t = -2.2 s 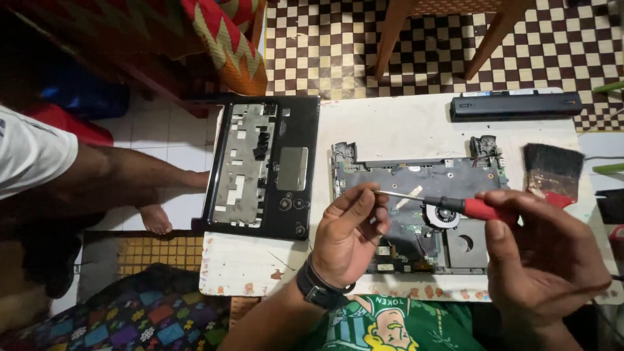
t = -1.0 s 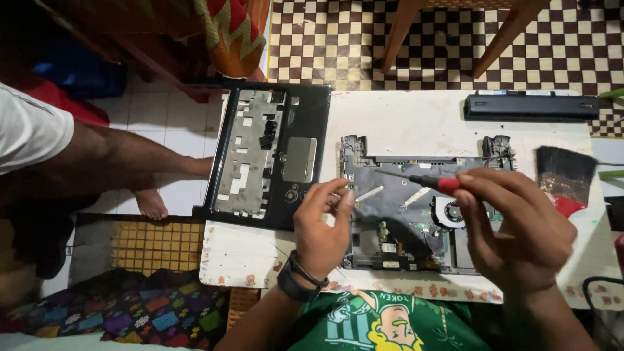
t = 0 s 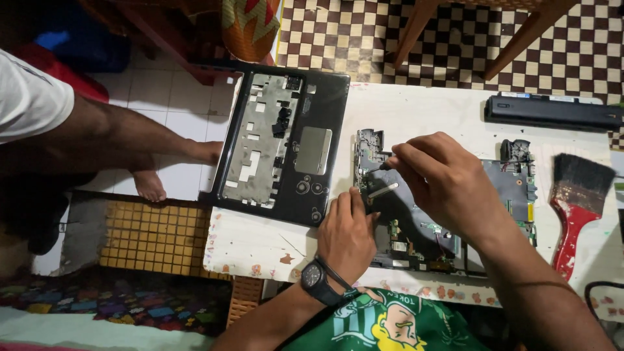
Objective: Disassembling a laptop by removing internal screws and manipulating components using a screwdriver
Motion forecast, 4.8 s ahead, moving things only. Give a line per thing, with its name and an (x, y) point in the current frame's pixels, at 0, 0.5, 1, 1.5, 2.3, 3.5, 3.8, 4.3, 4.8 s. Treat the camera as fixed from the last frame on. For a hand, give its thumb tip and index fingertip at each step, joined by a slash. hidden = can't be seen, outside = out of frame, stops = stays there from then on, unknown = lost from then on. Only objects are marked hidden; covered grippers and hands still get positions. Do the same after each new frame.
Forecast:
red and black screwdriver: (387, 164) (376, 162) (375, 165) (377, 158) (382, 153) (369, 160) hidden hidden hidden
left hand: (378, 211)/(357, 189) (375, 217)/(356, 188) (380, 214)/(359, 186) (377, 173)/(375, 172) (385, 176)/(380, 142) (365, 189)/(347, 180) (377, 196)/(357, 194) (376, 198)/(357, 188) (377, 197)/(357, 188)
right hand: (392, 164)/(393, 151) (377, 164)/(377, 150) (376, 170)/(383, 166) (382, 166)/(409, 175) (370, 162)/(385, 153) (375, 163)/(380, 158) (374, 171)/(373, 171) (375, 164)/(372, 167) (377, 173)/(373, 174)

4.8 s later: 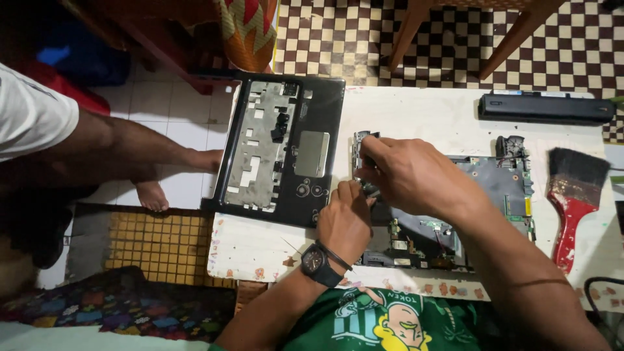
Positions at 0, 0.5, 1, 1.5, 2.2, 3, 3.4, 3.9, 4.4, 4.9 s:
red and black screwdriver: hidden hidden (387, 141) (389, 139) (385, 144) (377, 146) (374, 148) (376, 144) (439, 127) (464, 154)
left hand: (375, 198)/(356, 190) (375, 200)/(356, 194) (374, 198)/(356, 194) (369, 200)/(355, 192) (367, 200)/(355, 193) (358, 206)/(355, 188) (362, 211)/(355, 192) (368, 202)/(355, 190) (370, 199)/(356, 198) (371, 197)/(355, 200)
right hand: (373, 174)/(369, 175) (367, 171)/(369, 168) (387, 158)/(382, 147) (395, 148)/(386, 137) (397, 153)/(380, 142) (379, 150)/(375, 150) (376, 150)/(376, 154) (378, 151)/(378, 157) (446, 140)/(441, 127) (472, 164)/(464, 153)

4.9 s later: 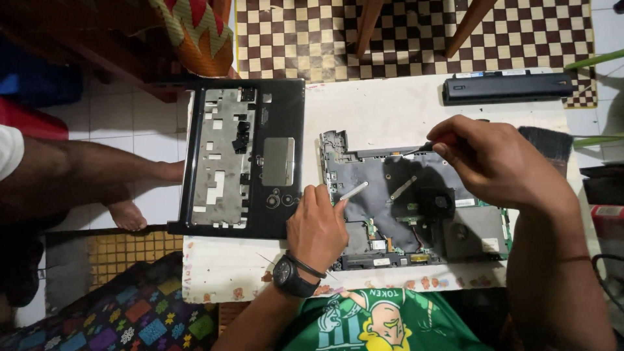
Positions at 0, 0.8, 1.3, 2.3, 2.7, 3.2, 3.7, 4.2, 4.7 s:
red and black screwdriver: (431, 146) (435, 146) (425, 150) (482, 156) (491, 146) (532, 161) (531, 175) (512, 174) (506, 186)
left hand: (344, 198)/(329, 203) (344, 200)/(329, 203) (343, 201)/(328, 204) (342, 203)/(327, 205) (342, 203)/(327, 205) (346, 207)/(326, 196) (352, 233)/(324, 201) (344, 230)/(324, 200) (339, 229)/(320, 199)
right hand: (439, 156)/(431, 145) (441, 155)/(435, 144) (440, 159)/(423, 144) (493, 165)/(487, 151) (495, 155)/(493, 143) (526, 171)/(546, 169) (531, 189)/(538, 168) (514, 191)/(522, 168) (508, 196)/(514, 173)

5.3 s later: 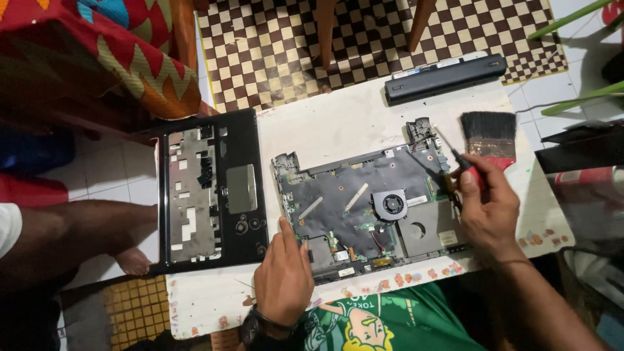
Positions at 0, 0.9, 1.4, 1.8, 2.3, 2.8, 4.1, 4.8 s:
red and black screwdriver: (463, 164) (498, 58) (485, 58) (480, 63) (478, 63) (498, 67) (482, 73) (477, 75)
right hand: (466, 176)/(465, 158) (492, 70)/(479, 64) (474, 81)/(464, 52) (468, 94)/(468, 54) (471, 86)/(466, 51) (482, 82)/(486, 78) (476, 87)/(480, 84) (494, 89)/(471, 55)

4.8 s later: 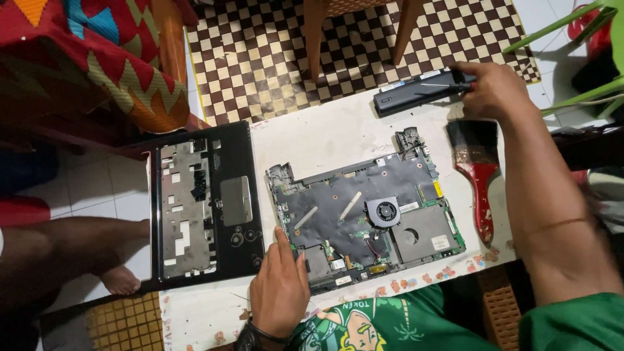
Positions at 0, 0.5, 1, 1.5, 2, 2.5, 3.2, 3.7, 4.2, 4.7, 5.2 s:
red and black screwdriver: (460, 87) (466, 97) (469, 91) (469, 82) (467, 79) (474, 93) (459, 126) (388, 272) (390, 272) (387, 270) (386, 275)
long black laptop battery: (429, 89) (432, 100) (434, 107) (437, 97) (434, 91) stops
left hand: (303, 255)/(279, 227) (303, 255)/(281, 226) (303, 256)/(280, 227) (304, 257)/(280, 227) (303, 257)/(280, 227) (303, 256)/(280, 227) (312, 261)/(281, 228) (352, 285)/(352, 266) (357, 289)/(354, 281) (355, 287)/(358, 289) (332, 273)/(338, 275)
right hand: (477, 99)/(454, 68) (459, 116)/(462, 85) (469, 115)/(461, 90) (463, 114)/(459, 83) (464, 107)/(460, 75) (463, 111)/(466, 104) (443, 136)/(437, 127) (357, 273)/(361, 279) (359, 283)/(361, 292) (359, 281)/(366, 292) (388, 281)/(369, 281)

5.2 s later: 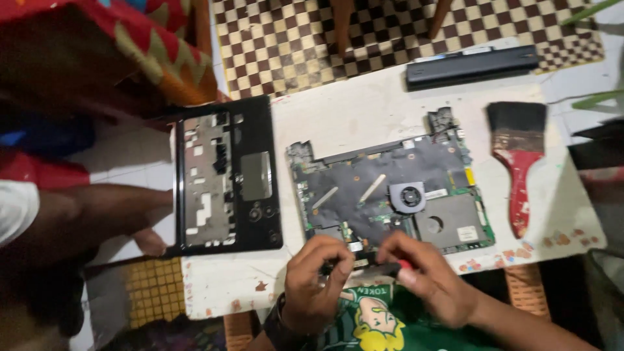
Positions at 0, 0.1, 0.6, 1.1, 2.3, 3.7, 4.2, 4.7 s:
red and black screwdriver: (402, 263) (391, 260) (393, 256) (391, 253) (428, 227) (505, 133) (491, 128) (490, 134)
left hand: (345, 257)/(351, 259) (340, 255)/(346, 257) (340, 259)/(346, 258) (337, 253)/(343, 252) (409, 242)/(407, 236) (420, 234)/(407, 225) (417, 234)/(406, 223) (414, 234)/(404, 223)
right hand: (403, 270)/(384, 268) (400, 261)/(399, 274) (404, 252)/(405, 256) (397, 254)/(406, 247) (412, 238)/(423, 248) (500, 138)/(513, 154) (489, 133)/(507, 150) (488, 140)/(506, 152)

